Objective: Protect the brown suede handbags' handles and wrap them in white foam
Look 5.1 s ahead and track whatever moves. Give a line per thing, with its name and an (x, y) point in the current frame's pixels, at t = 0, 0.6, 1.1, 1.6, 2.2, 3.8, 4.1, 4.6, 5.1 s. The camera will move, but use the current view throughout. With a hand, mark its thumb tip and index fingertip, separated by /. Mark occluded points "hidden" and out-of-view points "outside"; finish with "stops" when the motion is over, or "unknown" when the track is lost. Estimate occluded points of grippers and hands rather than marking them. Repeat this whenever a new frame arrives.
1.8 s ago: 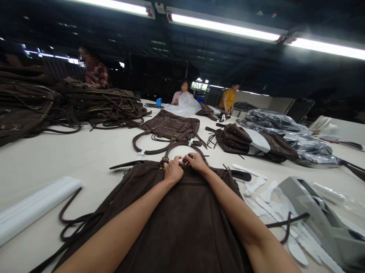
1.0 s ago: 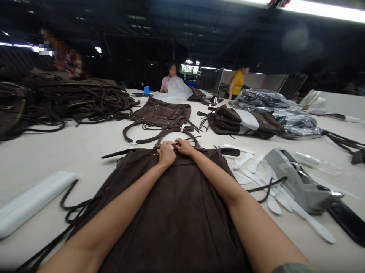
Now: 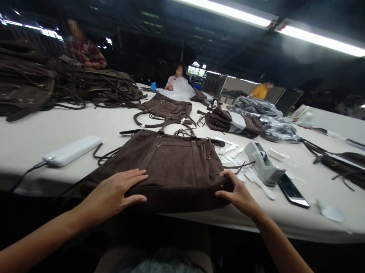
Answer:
brown suede handbag: (168, 165) (174, 151) (172, 151) (177, 152) (176, 155) (175, 156) (173, 155) (172, 151) (170, 153)
left hand: (145, 198)/(149, 177) (152, 156)/(150, 150) (137, 155)/(130, 156) (140, 159)/(146, 161) (126, 165)/(147, 159) (177, 189)/(189, 176) (174, 184)/(187, 174) (181, 168)/(188, 166) (204, 156)/(204, 149)
right hand: (218, 191)/(221, 180) (212, 167)/(221, 169) (194, 170)/(198, 157) (205, 170)/(200, 169) (215, 179)/(205, 167) (199, 174)/(191, 161) (193, 190)/(186, 173) (191, 185)/(190, 166) (218, 161)/(211, 161)

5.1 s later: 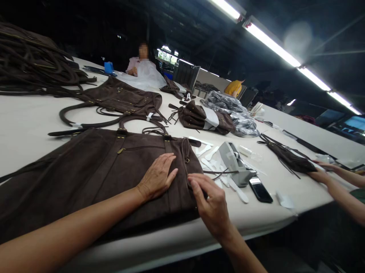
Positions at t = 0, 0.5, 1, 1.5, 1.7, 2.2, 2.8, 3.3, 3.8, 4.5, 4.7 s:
brown suede handbag: (123, 176) (120, 175) (125, 176) (129, 175) (132, 178) (129, 177) (122, 177) (122, 176) (125, 172) (125, 177) (123, 177)
left hand: (176, 169)/(177, 157) (178, 173)/(177, 160) (176, 172)/(176, 156) (190, 174)/(185, 159) (189, 180)/(187, 165) (188, 180)/(189, 168) (189, 183)/(191, 167) (188, 183)/(193, 171) (188, 183)/(192, 171) (188, 182)/(194, 169) (188, 182)/(194, 168)
right hand: (194, 181)/(185, 179) (184, 162)/(188, 167) (190, 160)/(190, 167) unknown

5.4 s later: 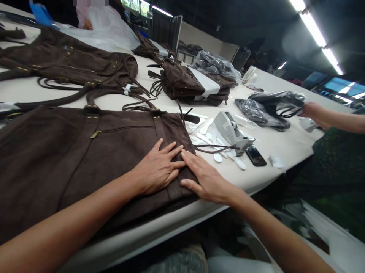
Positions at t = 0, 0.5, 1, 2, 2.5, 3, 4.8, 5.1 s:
brown suede handbag: (100, 163) (113, 168) (118, 172) (105, 175) (95, 183) (83, 184) (110, 179) (107, 176)
left hand: (178, 169)/(189, 161) (159, 162)/(152, 143) (148, 186)/(142, 160) outside outside outside outside unknown
right hand: (184, 177)/(182, 152) (194, 181)/(190, 161) unknown

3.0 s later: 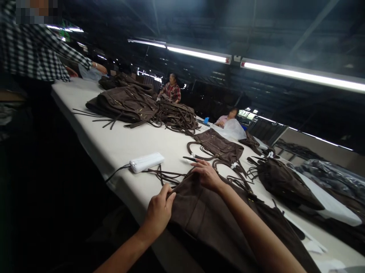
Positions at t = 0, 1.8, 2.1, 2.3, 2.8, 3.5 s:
brown suede handbag: (220, 216) (225, 225) (222, 221) (224, 223) (229, 223) (232, 226)
left hand: (173, 194)/(171, 198) (168, 210)/(181, 197) unknown
right hand: (202, 177)/(191, 174) (212, 190)/(211, 178) (265, 249)/(263, 228) outside/(293, 268) outside outside

